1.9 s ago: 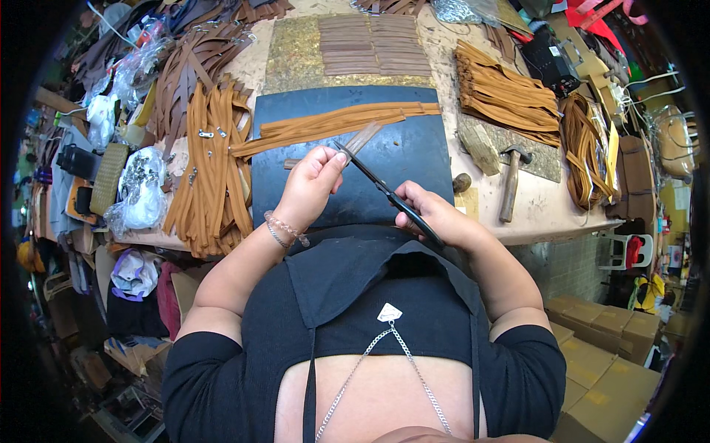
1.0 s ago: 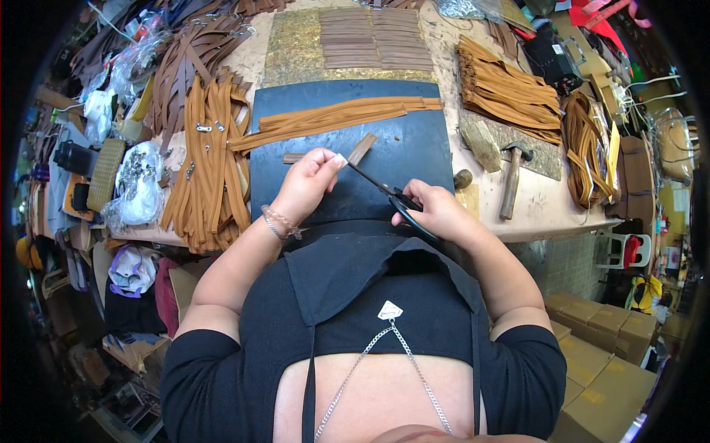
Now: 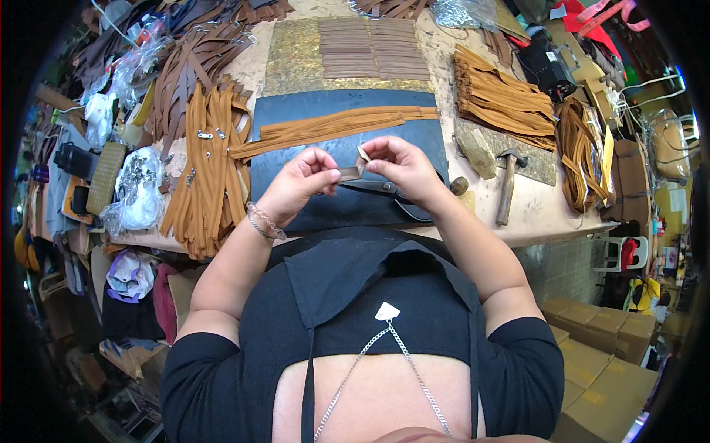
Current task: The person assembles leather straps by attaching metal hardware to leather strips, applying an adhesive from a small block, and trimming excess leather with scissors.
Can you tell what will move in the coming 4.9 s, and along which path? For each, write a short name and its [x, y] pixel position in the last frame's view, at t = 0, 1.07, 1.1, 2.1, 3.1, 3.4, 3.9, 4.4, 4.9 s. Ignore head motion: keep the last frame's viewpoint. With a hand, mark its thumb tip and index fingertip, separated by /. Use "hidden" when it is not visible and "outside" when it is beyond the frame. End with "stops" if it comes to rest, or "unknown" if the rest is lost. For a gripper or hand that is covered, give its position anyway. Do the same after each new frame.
small pale rectangular plate: [363, 154] [353, 152] [352, 150] [362, 154] [363, 160] [359, 187] [315, 141] [327, 148] [332, 154]
small brown leather tab: [348, 174] [358, 155] [357, 153] [368, 161] [369, 162] [363, 187] [326, 130] [338, 135] [344, 142]
left hand: [336, 173]/[333, 168] [346, 155]/[335, 136] [345, 154]/[334, 135] [355, 168]/[345, 146] [348, 169]/[339, 132] [347, 192]/[348, 182] [316, 141]/[318, 149] [323, 146]/[327, 154] [330, 151]/[331, 160]
right hand: [369, 170]/[360, 155] [359, 177]/[362, 152] [359, 178]/[362, 150] [367, 181]/[367, 147] [369, 174]/[375, 149] [377, 193]/[377, 178] [407, 214]/[408, 194] [379, 225]/[384, 197] [384, 214]/[390, 206]

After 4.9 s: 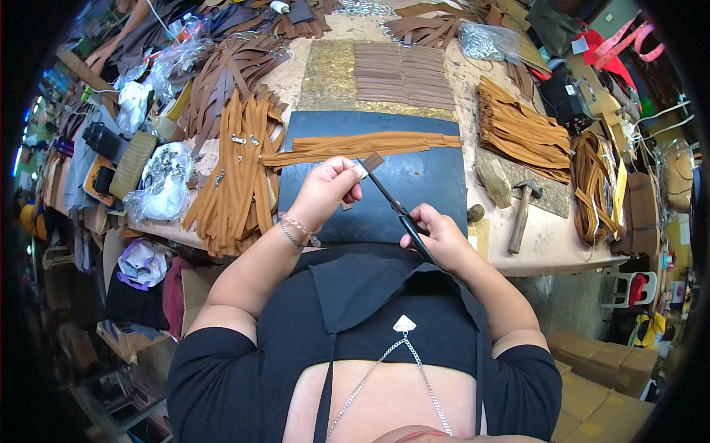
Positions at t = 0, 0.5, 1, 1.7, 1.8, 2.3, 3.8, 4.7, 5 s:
black scissors: [401, 210] [413, 223] [487, 216] [547, 217] stops
small pale rectangular plate: [359, 172] [352, 172] [342, 167] [347, 172] [347, 174] [380, 195] hidden [445, 181] [445, 181]
small brown leather tab: [372, 162] [381, 187] [363, 183] [359, 191] [360, 194] [395, 208] hidden hidden hidden
tan zipper strip: [345, 151] [345, 151] [345, 151] [345, 151] [345, 151] [345, 151] [345, 151] [353, 151] [363, 148]
left hand: [359, 169]/[358, 178] [367, 172]/[361, 179] [363, 172]/[353, 170] [355, 179]/[348, 177] [355, 181]/[349, 179] [386, 203]/[380, 194] [386, 215]/[388, 205] [369, 155]/[376, 142] [351, 147]/[346, 146]
right hand: [403, 234]/[409, 226] [417, 250]/[434, 229] [483, 231]/[495, 214] [546, 221]/[554, 214] [547, 225]/[557, 220] [407, 212]/[405, 197] [394, 207]/[398, 188] [418, 143]/[421, 139] [439, 148]/[440, 144]

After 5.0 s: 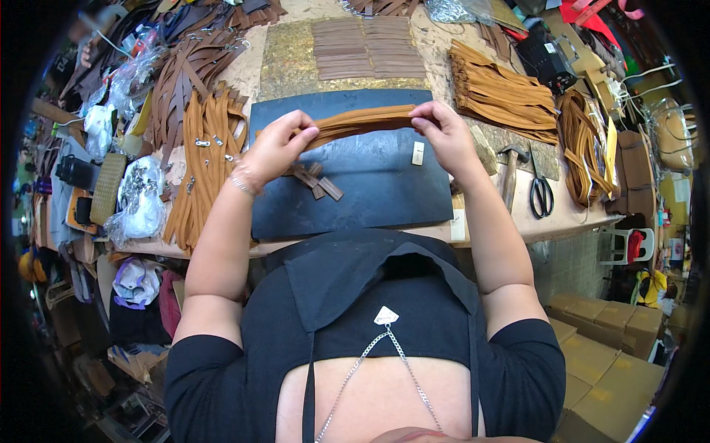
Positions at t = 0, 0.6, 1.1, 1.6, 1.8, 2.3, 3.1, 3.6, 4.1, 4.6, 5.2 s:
tan zipper strip: [333, 130] [335, 226] [336, 232] [344, 229] [348, 229] [335, 229] [349, 221] [320, 198] [306, 210] stops
yellowish adhesive block: [481, 151] [481, 151] [481, 151] [481, 151] [481, 151] [481, 151] [481, 151] [481, 151] [472, 149] [419, 179] [406, 186]
left hand: [316, 132]/[311, 132] [353, 178]/[347, 167] [354, 187]/[350, 179] [361, 198]/[353, 195] [361, 198]/[356, 194] [353, 176]/[351, 164] [372, 210]/[367, 182] [319, 210]/[320, 184] [357, 208]/[361, 199] [378, 212]/[388, 203] [378, 214]/[384, 205]
right hand: [412, 121]/[412, 116] [372, 170]/[363, 152] [374, 180]/[373, 155] [374, 180]/[393, 166] [375, 177]/[398, 166] [387, 164]/[387, 149] [392, 199]/[383, 187] [398, 193]/[394, 180] [459, 152]/[481, 121] [409, 190]/[415, 148] [405, 199]/[403, 162]

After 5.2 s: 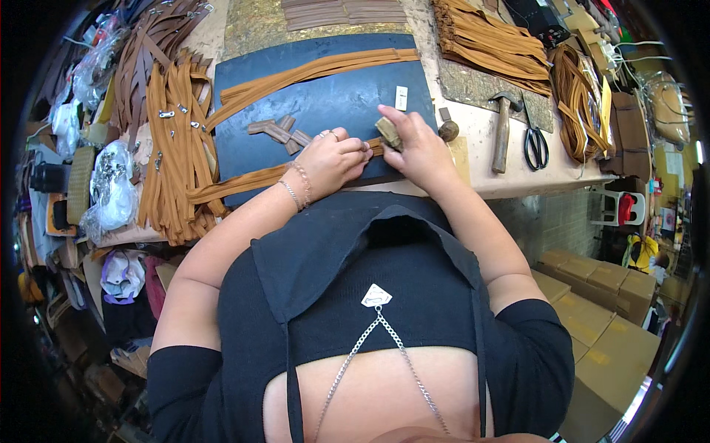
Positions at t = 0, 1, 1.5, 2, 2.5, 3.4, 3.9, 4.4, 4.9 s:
yellowish adhesive block: [389, 133] [400, 123] [399, 124] [374, 135] [395, 124] [374, 130] [386, 138] [395, 146] [400, 148]
right hand: [389, 149]/[385, 108] [386, 143]/[390, 101] [393, 143]/[391, 104] [380, 149]/[377, 108] [390, 143]/[388, 102] [378, 146]/[376, 105] [385, 154]/[381, 113] [393, 163]/[386, 121] [399, 166]/[390, 122]

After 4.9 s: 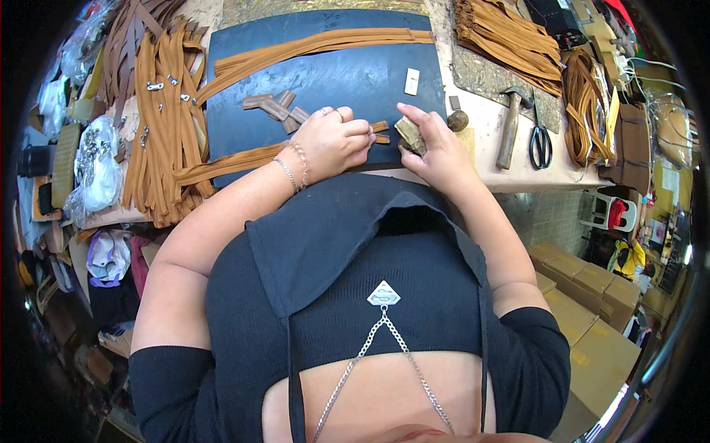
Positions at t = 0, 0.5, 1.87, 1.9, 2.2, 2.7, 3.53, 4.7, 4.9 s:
yellowish adhesive block: [409, 135] [411, 112] [423, 125] [411, 128] [396, 128] [397, 123] [397, 121] [433, 106] [421, 109]
left hand: [366, 151]/[368, 140] [364, 151]/[368, 141] [366, 158]/[371, 148] [364, 158]/[370, 148] [361, 155]/[371, 145] [364, 153]/[367, 145] [365, 153]/[367, 144] [363, 154]/[379, 142] [360, 155]/[388, 142]
right hand: [404, 152]/[400, 106] [397, 124]/[412, 82] [405, 139]/[412, 96] [399, 142]/[405, 98] [390, 146]/[388, 103] [388, 138]/[393, 95] [390, 133]/[396, 93] [413, 113]/[439, 76] [405, 119]/[427, 79]

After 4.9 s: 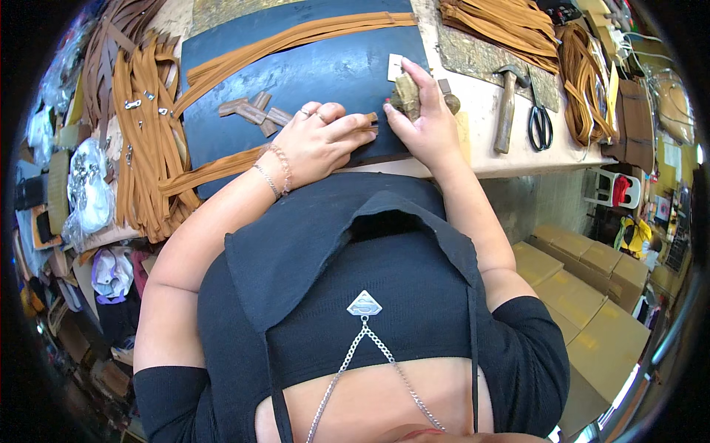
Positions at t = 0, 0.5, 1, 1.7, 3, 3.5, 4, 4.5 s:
yellowish adhesive block: [405, 95] [401, 98] [377, 130] [370, 118] [395, 93] [369, 126] [417, 99] [382, 113]
left hand: [345, 151]/[372, 135] [351, 144]/[367, 133] [339, 149]/[364, 138] [342, 143]/[359, 139] [349, 145]/[357, 142] [348, 144]/[353, 142] [345, 140]/[360, 129] [354, 143]/[361, 127]
right hand: [389, 108]/[408, 63] [384, 116]/[394, 67] [379, 140]/[370, 93] [370, 130]/[365, 85] [375, 118]/[376, 72] [373, 135]/[360, 92] [394, 110]/[424, 66] [376, 126]/[380, 78]

